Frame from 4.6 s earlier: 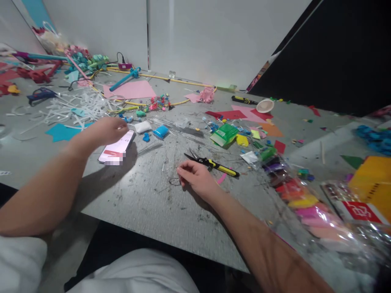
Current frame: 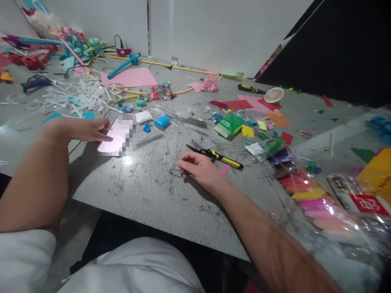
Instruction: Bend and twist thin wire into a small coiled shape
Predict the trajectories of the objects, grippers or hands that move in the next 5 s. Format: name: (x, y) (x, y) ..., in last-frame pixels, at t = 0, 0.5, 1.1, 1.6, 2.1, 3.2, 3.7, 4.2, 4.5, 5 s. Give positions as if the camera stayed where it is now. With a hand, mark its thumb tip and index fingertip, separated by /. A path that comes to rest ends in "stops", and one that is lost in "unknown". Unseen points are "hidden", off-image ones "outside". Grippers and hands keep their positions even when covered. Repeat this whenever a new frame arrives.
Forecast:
thin silver wire coil: (177, 168) (177, 168) (177, 168) (177, 168) (177, 168) (177, 169) (177, 168) (177, 169) (178, 169) (184, 162)
right hand: (173, 163)/(180, 165) (171, 163)/(180, 165) (170, 162)/(180, 166) (171, 162)/(180, 166) (171, 162)/(180, 166) (172, 163)/(180, 166) (171, 163)/(180, 165) (171, 163)/(180, 165) (170, 162)/(181, 165) (183, 150)/(186, 157)

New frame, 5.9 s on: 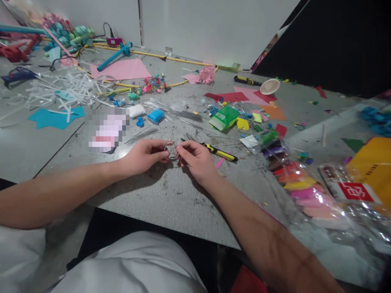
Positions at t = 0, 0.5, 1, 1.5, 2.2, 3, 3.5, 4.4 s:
left hand: (176, 157)/(176, 148) (176, 155)/(170, 152) (176, 155)/(166, 154) (176, 158)/(166, 158) (175, 156)/(165, 159) (176, 158)/(167, 163) stops

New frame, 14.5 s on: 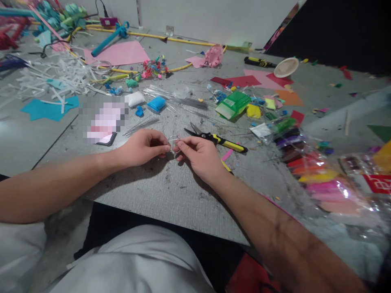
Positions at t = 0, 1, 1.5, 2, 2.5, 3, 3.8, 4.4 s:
right hand: (170, 140)/(174, 147) (171, 139)/(175, 145) (170, 139)/(175, 146) (169, 140)/(176, 147) (173, 143)/(181, 145) (168, 146)/(177, 139) (173, 147)/(174, 137) (173, 147)/(172, 137)

